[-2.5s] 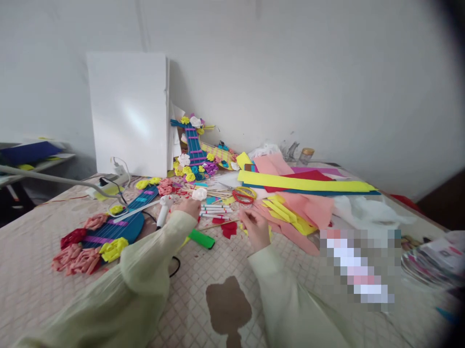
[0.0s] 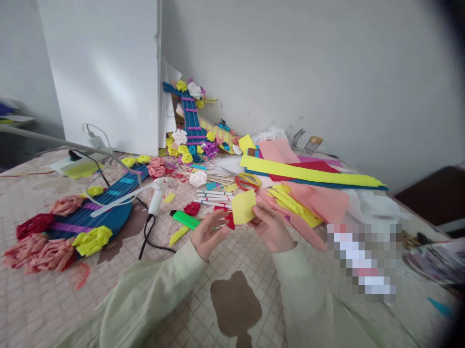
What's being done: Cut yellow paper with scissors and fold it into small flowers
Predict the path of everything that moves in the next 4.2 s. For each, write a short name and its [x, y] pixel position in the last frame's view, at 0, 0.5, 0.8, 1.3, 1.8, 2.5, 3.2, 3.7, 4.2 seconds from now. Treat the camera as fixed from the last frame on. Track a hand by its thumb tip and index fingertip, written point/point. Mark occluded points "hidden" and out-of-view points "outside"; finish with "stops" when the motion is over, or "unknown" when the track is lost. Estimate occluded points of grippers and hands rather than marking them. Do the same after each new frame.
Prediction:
small yellow paper piece: [243, 207] [224, 214] [226, 216] [228, 215] [229, 218] [225, 223] [227, 228] stops
left hand: [228, 230]/[227, 212] [221, 218]/[222, 219] [222, 220]/[223, 224] [216, 221]/[216, 200] [224, 228]/[225, 223] [226, 228]/[220, 219] [229, 231]/[225, 227] stops
right hand: [255, 209]/[254, 208] [247, 214]/[244, 210] [246, 224]/[239, 213] [246, 223]/[240, 219] [244, 222]/[243, 226] [237, 226]/[238, 213] [236, 226]/[238, 220] [237, 223]/[238, 220] [240, 220]/[240, 219]

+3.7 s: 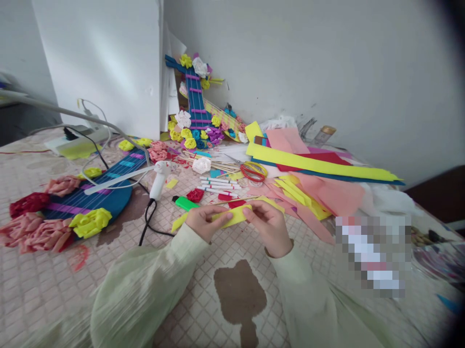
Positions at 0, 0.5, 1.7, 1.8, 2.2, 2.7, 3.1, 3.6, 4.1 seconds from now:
left hand: [232, 216]/[230, 215] [235, 218]/[232, 215] [236, 221]/[233, 221] [238, 224]/[235, 219] [236, 223]/[232, 226] [236, 221]/[232, 224] [235, 220]/[231, 225] [235, 219]/[230, 222] [234, 217]/[231, 219]
right hand: [245, 211]/[246, 208] [248, 208]/[247, 207] [247, 209]/[246, 216] [243, 212]/[242, 218] [244, 211]/[241, 211] [242, 213]/[243, 224] [247, 208]/[243, 209] [239, 216]/[238, 222] [235, 222]/[234, 228]

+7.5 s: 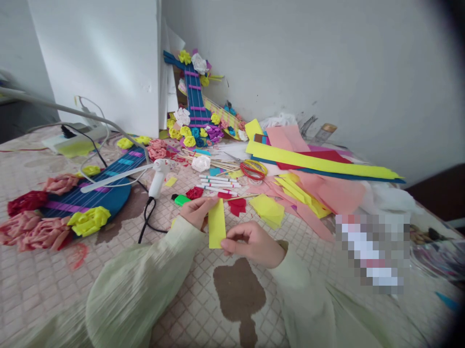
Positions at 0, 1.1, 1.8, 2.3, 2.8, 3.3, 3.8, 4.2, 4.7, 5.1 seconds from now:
small yellow paper piece: [217, 223] [222, 231] [228, 218] [232, 214] [239, 221] [230, 210] [226, 206] [221, 207] [216, 202] [216, 202]
left hand: [220, 197]/[219, 204] [227, 204]/[227, 212] [232, 211]/[228, 216] [233, 213]/[228, 215] [236, 221]/[232, 223] [223, 200]/[220, 196] [225, 203]/[222, 207] [228, 207]/[226, 207] [223, 200]/[222, 198] [221, 200]/[221, 200]
right hand: [222, 245]/[222, 252] [225, 236]/[226, 241] [233, 223]/[235, 225] [238, 218]/[237, 220] [247, 209]/[247, 211] [244, 211]/[243, 211] [238, 214]/[239, 215] [232, 219]/[233, 221] [253, 167]/[253, 163] [244, 172]/[249, 168]

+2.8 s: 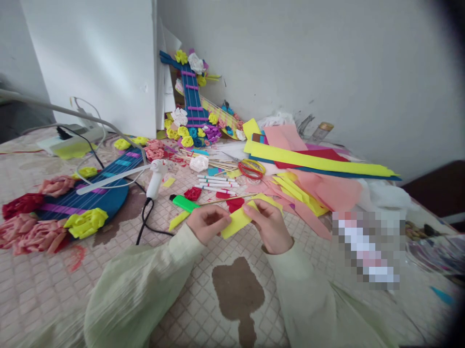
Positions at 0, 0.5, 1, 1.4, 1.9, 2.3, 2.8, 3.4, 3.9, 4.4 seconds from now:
small yellow paper piece: [237, 220] [228, 210] [224, 206] [219, 207] [214, 202] [214, 202] [211, 191] [229, 166] [225, 166] [224, 167]
red and yellow handled scissors: [247, 168] [247, 168] [247, 168] [247, 168] [247, 168] [243, 166] [265, 145] [252, 192] [247, 189] [246, 190]
left hand: [233, 221]/[230, 223] [221, 199]/[218, 196] [223, 203]/[220, 207] [226, 207]/[223, 207] [220, 200]/[220, 198] [219, 200]/[219, 200] [219, 192]/[218, 193] [238, 169]/[235, 172] [232, 167]/[232, 167] [230, 167]/[230, 168]
right hand: [245, 209]/[244, 211] [241, 211]/[241, 211] [235, 213]/[237, 215] [230, 219]/[231, 221] [251, 167]/[251, 162] [242, 171]/[247, 168] [259, 152]/[264, 151] [245, 208]/[235, 194] [243, 211]/[232, 197] [240, 212]/[233, 204]

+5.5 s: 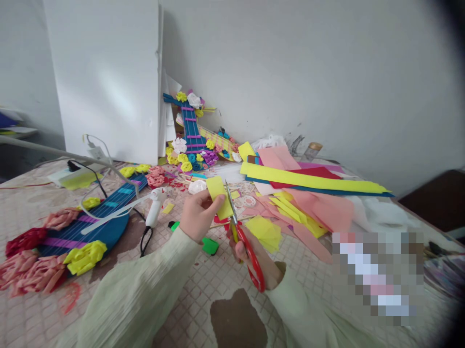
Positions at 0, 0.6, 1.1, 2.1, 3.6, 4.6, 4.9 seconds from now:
small yellow paper piece: [219, 197] [218, 197] [219, 197] [224, 201] [229, 214] [233, 262] [231, 238]
red and yellow handled scissors: [237, 224] [236, 224] [236, 224] [249, 221] [253, 220] [257, 243] [259, 222]
left hand: [225, 197]/[226, 197] [225, 198]/[225, 199] [225, 198]/[225, 201] [229, 201]/[229, 204] [228, 199]/[229, 202] [242, 261]/[247, 254] [244, 238]/[238, 243]
right hand: [236, 240]/[231, 240] [237, 240]/[233, 243] [238, 241]/[234, 244] [251, 227]/[238, 234] [235, 236]/[242, 223] [253, 264]/[246, 246] [248, 247]/[249, 231]

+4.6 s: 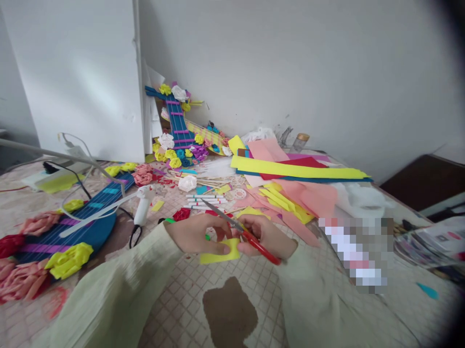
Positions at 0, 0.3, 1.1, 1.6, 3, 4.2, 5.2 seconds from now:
small yellow paper piece: [220, 252] [218, 229] [208, 215] [192, 205] [194, 208] stops
red and yellow handled scissors: [243, 232] [245, 212] [239, 213] [225, 221] [223, 225] stops
left hand: [229, 250]/[235, 243] [230, 228]/[226, 234] [220, 209]/[218, 212] [205, 194]/[203, 199] [205, 197]/[204, 203] stops
right hand: [239, 252]/[233, 236] [235, 237]/[237, 222] [229, 225]/[233, 222] [218, 239]/[217, 235] [215, 240]/[217, 240] [215, 240]/[222, 243] [217, 242]/[226, 245]

